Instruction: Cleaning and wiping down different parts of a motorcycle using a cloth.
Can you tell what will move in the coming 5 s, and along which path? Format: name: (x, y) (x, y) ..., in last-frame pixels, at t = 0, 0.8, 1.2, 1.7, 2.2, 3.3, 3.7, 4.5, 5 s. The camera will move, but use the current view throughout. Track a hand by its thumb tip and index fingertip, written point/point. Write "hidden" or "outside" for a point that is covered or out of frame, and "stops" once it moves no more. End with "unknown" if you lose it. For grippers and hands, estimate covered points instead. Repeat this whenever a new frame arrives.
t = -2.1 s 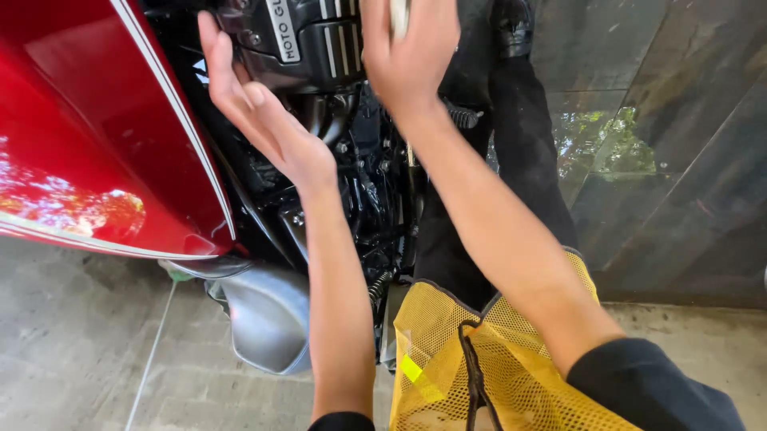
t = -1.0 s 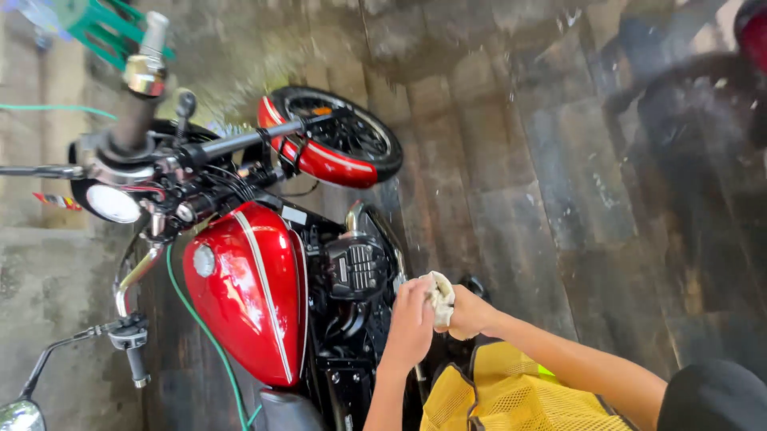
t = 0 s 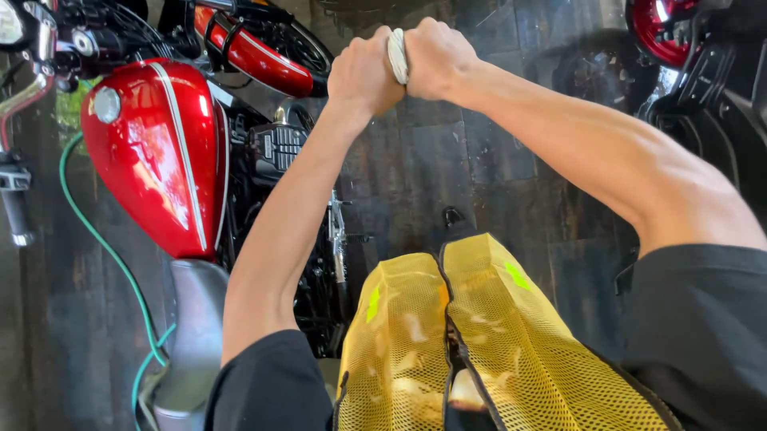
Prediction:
cream chamois cloth: (398, 56) (422, 70) (425, 231) (469, 359) outside (542, 370) (547, 349) (538, 311) (525, 280)
left hand: (397, 73)/(387, 48) (418, 74)/(396, 62) (449, 242)/(397, 239) (489, 364)/(451, 360) (506, 427)/(485, 417) (563, 366)/(547, 369) (562, 346)/(540, 340) (555, 318)/(529, 329) (470, 358)/(458, 355)
right hand: (414, 76)/(415, 66) (417, 76)/(416, 40) (445, 228)/(431, 208) (492, 354)/(474, 349) (509, 408)/(493, 420) (561, 338)/(552, 340) (572, 342)/(558, 334) (569, 304)/(579, 293) (591, 196)/(590, 175)

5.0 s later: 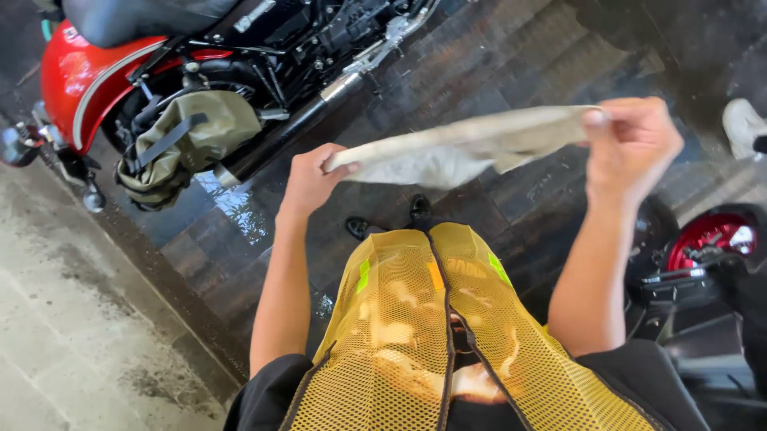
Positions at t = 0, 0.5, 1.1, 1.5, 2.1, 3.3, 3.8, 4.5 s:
cream chamois cloth: (461, 146) (429, 146) (348, 100) (366, 151) (377, 150) (353, 127) (350, 117) (381, 148)
left hand: (352, 168)/(349, 154) (262, 177)/(268, 176) (365, 144)/(361, 128) (355, 162)/(360, 148) (327, 140)/(320, 126) (356, 112)/(339, 64) (342, 146)/(322, 129) (367, 150)/(369, 116)
right hand: (591, 114)/(605, 116) (617, 100)/(619, 98) (380, 136)/(377, 129) (402, 156)/(388, 138) (413, 138)/(418, 114) (364, 186)/(366, 114) (398, 105)/(350, 99) (385, 188)/(372, 161)

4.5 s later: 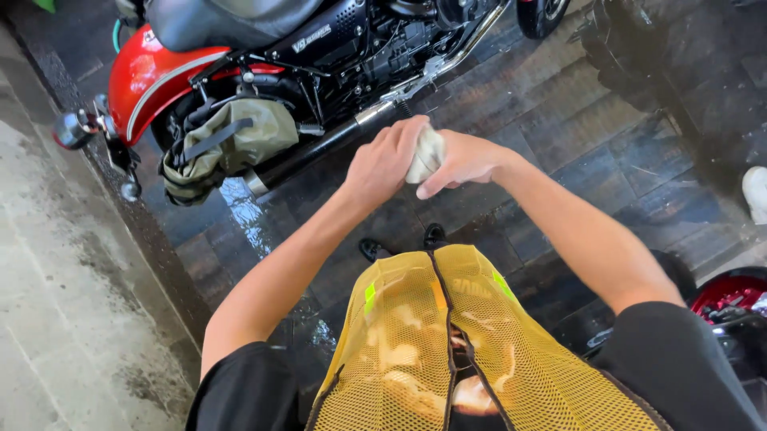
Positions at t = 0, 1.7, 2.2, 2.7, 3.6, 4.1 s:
cream chamois cloth: (425, 154) (458, 56) (452, 65) (454, 66) (387, 217) (324, 260)
left hand: (412, 156)/(420, 123) (447, 71)/(449, 64) (449, 92)/(444, 90) (464, 102)/(472, 85) (383, 220)/(389, 216) (305, 275)/(302, 273)

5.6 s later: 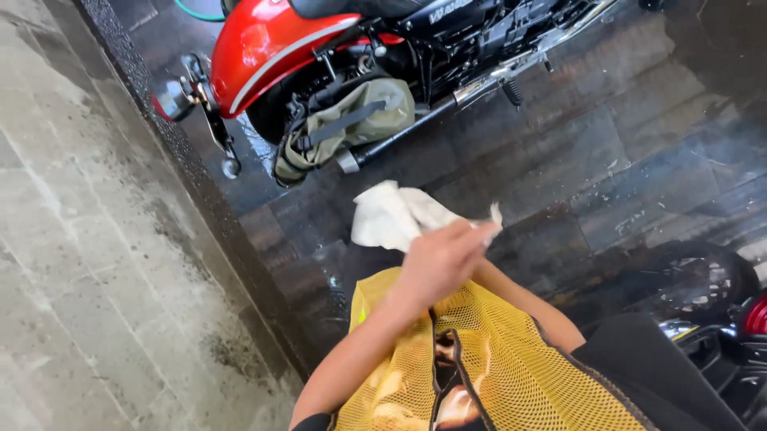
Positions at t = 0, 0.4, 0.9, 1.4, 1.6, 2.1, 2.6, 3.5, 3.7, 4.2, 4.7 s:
cream chamois cloth: (407, 217) (411, 173) (490, 47) outside (365, 13) (355, 14) (274, 74) (254, 3) (249, 6) (238, 21) (240, 92)
left hand: (474, 245)/(487, 222) (398, 223)/(403, 206) (441, 61)/(434, 58) (367, 5)/(358, 5) (324, 13)/(316, 15) (299, 48)/(293, 52) (220, 120)/(213, 124) (228, 41)/(230, 47) (224, 53)/(224, 61) (217, 78)/(217, 88) (206, 141)/(204, 149)
right hand: (476, 237)/(485, 223) (412, 232)/(422, 219) (430, 150)/(444, 138) (400, 121)/(412, 109) (386, 119)/(398, 107) (323, 33)/(335, 19) (261, 103)/(268, 91) outside outside (228, 21)/(245, 3) (245, 116)/(251, 115)

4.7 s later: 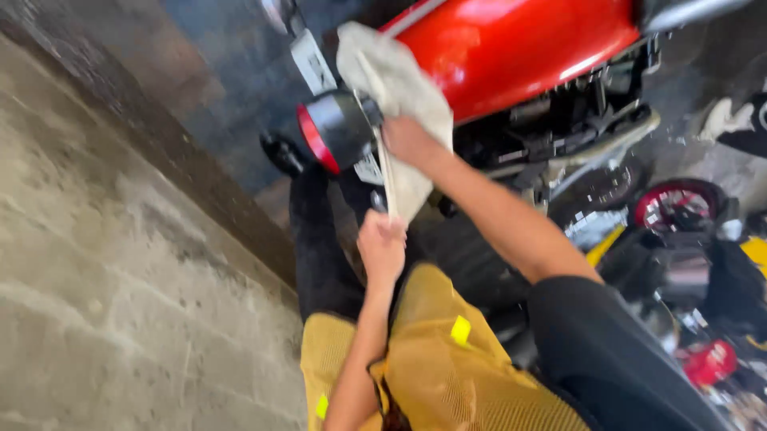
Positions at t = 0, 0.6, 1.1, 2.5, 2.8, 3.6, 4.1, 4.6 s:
cream chamois cloth: (401, 108) (558, 192) (623, 20) outside outside (453, 26) (390, 77) (395, 113)
left hand: (399, 219)/(394, 229) (489, 222)/(469, 211) outside outside outside unknown
right hand: (384, 134)/(384, 125) (567, 227)/(589, 206) (649, 70)/(662, 78) outside outside unknown

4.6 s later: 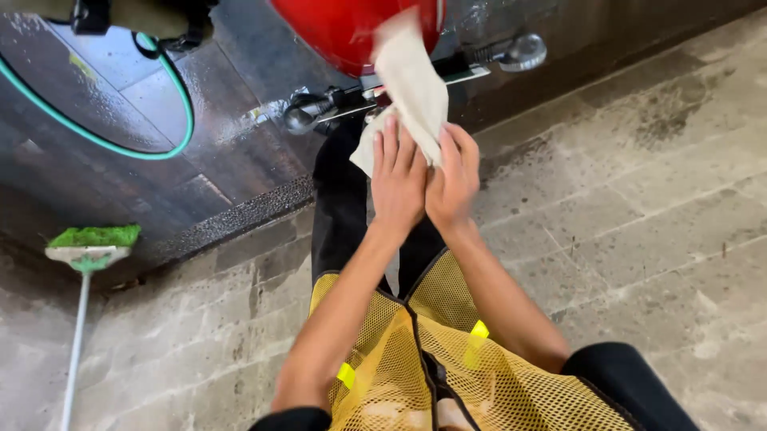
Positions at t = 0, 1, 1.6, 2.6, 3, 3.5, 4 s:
cream chamois cloth: (407, 98) (395, 90) (322, 203) (309, 111) (328, 116) (300, 134) (345, 106)
left hand: (429, 172)/(421, 145) (382, 171)/(381, 158) (289, 219)/(294, 210) (310, 112)/(312, 103) (318, 102)/(311, 110) (281, 160)/(285, 146) (346, 111)/(344, 114)
right hand: (445, 160)/(446, 137) (385, 148)/(378, 121) (339, 242)/(338, 238) (327, 154)/(326, 146) (327, 136)/(331, 125) (294, 167)/(296, 157) (322, 134)/(340, 115)

